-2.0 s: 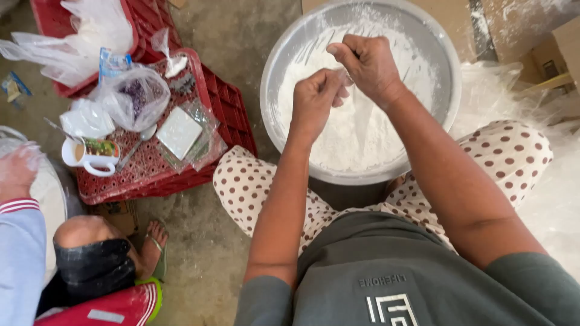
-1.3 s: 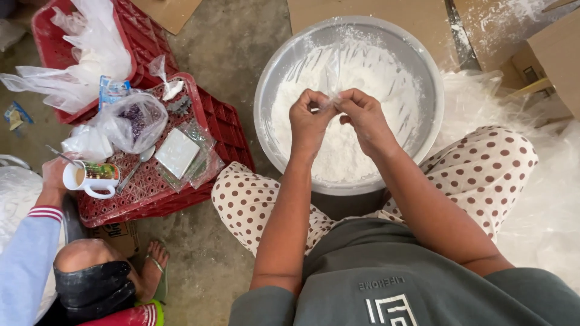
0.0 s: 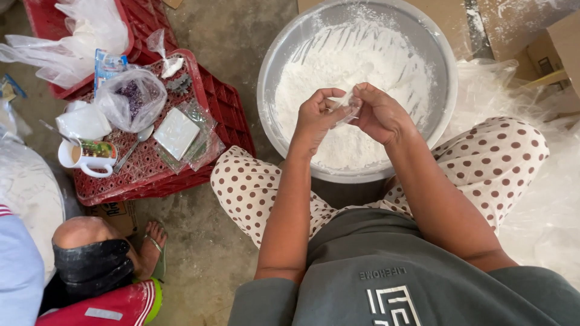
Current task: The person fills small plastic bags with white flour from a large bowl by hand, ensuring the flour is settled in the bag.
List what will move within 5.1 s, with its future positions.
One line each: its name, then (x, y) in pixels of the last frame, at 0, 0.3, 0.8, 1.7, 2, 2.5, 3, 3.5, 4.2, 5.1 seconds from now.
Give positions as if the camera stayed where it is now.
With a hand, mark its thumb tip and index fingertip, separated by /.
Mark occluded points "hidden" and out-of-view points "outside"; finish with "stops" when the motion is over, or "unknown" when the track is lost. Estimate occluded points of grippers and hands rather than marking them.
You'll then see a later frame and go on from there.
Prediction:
small clear plastic bag: (345, 108) (343, 109) (345, 105) (358, 101) (352, 104) (339, 113) (309, 102) (309, 104) (309, 99) (275, 91)
small metal spoon: hidden hidden hidden hidden hidden hidden hidden (390, 86) (365, 76) (321, 88)
left hand: (351, 109)/(342, 93) (335, 96)/(323, 84) (330, 96)/(328, 83) (341, 105)/(357, 92) (337, 101)/(360, 89) (327, 111)/(350, 98) (297, 109)/(311, 88) (297, 111)/(309, 92) (302, 105)/(309, 83) (272, 98)/(275, 76)
right hand: (357, 88)/(359, 92) (346, 107)/(353, 108) (357, 91)/(362, 92) (357, 97)/(363, 89) (368, 113)/(349, 105) (353, 124)/(342, 122) (416, 77)/(412, 75) (414, 80)/(416, 82) (378, 61)/(376, 62) (328, 79)/(323, 83)

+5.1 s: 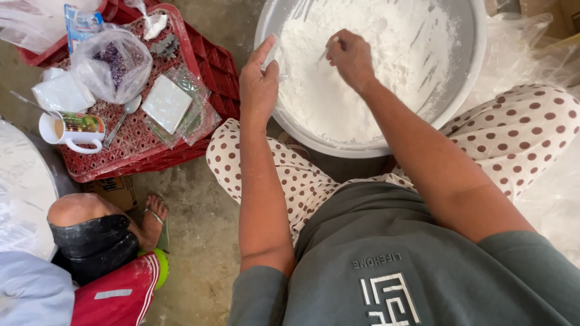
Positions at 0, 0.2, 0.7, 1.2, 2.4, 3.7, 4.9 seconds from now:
small clear plastic bag: (274, 58) (277, 65) (280, 68) (284, 76) (331, 51) (282, 68) (329, 63)
small metal spoon: (324, 53) (313, 64) (319, 71) (322, 70) (343, 38) (331, 66) (345, 39)
left hand: (271, 67)/(273, 40) (272, 73)/(270, 44) (279, 75)/(280, 52) (286, 94)/(286, 56) (335, 67)/(332, 31) (290, 82)/(279, 51) (328, 79)/(325, 46)
right hand: (332, 43)/(327, 47) (317, 59)/(313, 63) (323, 68)/(318, 72) (327, 68)/(321, 72) (361, 17)/(351, 22) (336, 63)/(329, 66) (364, 22)/(353, 25)

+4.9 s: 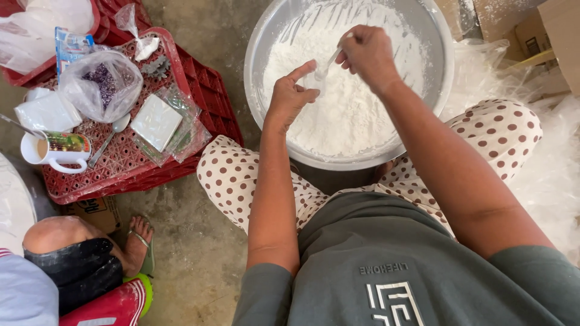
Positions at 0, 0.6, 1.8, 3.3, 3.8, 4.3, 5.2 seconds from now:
small clear plastic bag: (316, 81) (313, 79) (323, 85) (324, 72) (316, 73) (324, 80) (336, 57)
small metal spoon: (331, 61) (360, 56) (379, 81) stops
left hand: (316, 97)/(313, 66) (316, 92)/(312, 63) (312, 87)/(317, 67) (304, 68)/(310, 51) (333, 110)/(318, 54) (319, 66)/(334, 72) (330, 32)/(344, 52)
right hand: (348, 46)/(338, 48) (371, 49)/(365, 47) (337, 73)/(336, 70) (351, 41)/(340, 36) (336, 46)/(326, 47) (383, 11)/outside (359, 48)/(350, 25)

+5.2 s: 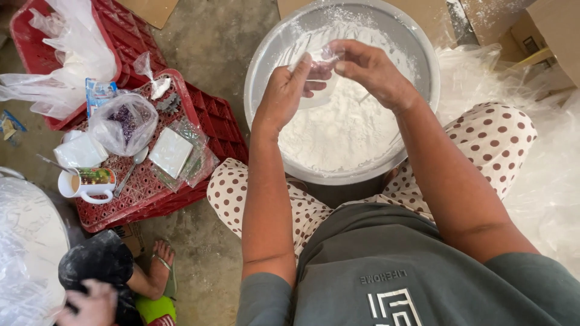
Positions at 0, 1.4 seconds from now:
small clear plastic bag: (317, 80) (528, 52)
left hand: (307, 59)/(325, 74) (362, 98)/(359, 63)
right hand: (337, 70)/(328, 50) outside/(565, 29)

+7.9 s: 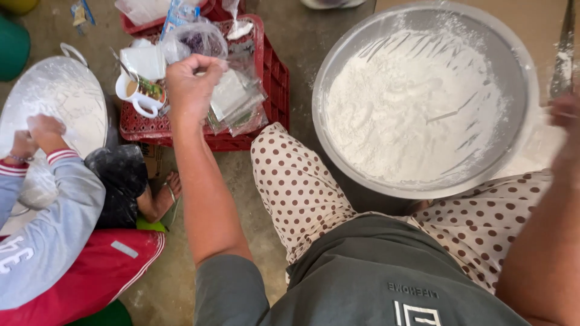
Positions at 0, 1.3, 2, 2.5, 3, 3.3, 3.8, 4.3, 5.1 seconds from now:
small clear plastic bag: (220, 77) (422, 130) (466, 134) (468, 138) (456, 137) (449, 130) (446, 113) (412, 111) (403, 115)
left hand: (222, 67)/(222, 63) (418, 77)/(424, 94) (261, 103)/(250, 84) (236, 82)/(237, 83) (221, 110)/(213, 108) (215, 114)/(202, 104) (307, 72)/(310, 62) (416, 64)/(418, 90) (404, 73)/(399, 108)

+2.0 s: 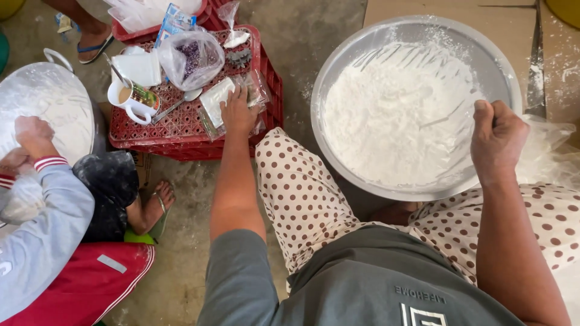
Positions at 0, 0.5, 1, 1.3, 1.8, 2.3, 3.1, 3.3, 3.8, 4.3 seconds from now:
small clear plastic bag: (464, 136) (465, 139) (454, 139) (447, 132) (446, 115) (412, 113) (404, 118) (407, 112) (417, 124) (419, 90)
left hand: (256, 105)/(245, 86) (230, 83)/(232, 84) (215, 112)/(206, 110) (209, 116)/(195, 106) (308, 74)/(310, 64) (416, 67)/(417, 93) (405, 76)/(400, 110) (388, 70)/(402, 87) (419, 101)/(412, 108) (415, 108)/(403, 105)
right hand: (483, 102)/(480, 127) (489, 101)/(488, 129) (475, 93)/(476, 122) (472, 89)/(477, 119) (487, 74)/(476, 101) (417, 104)/(419, 111) (407, 94)/(413, 103) (430, 76)/(432, 100) (430, 72)/(432, 88) (417, 103)/(413, 103)

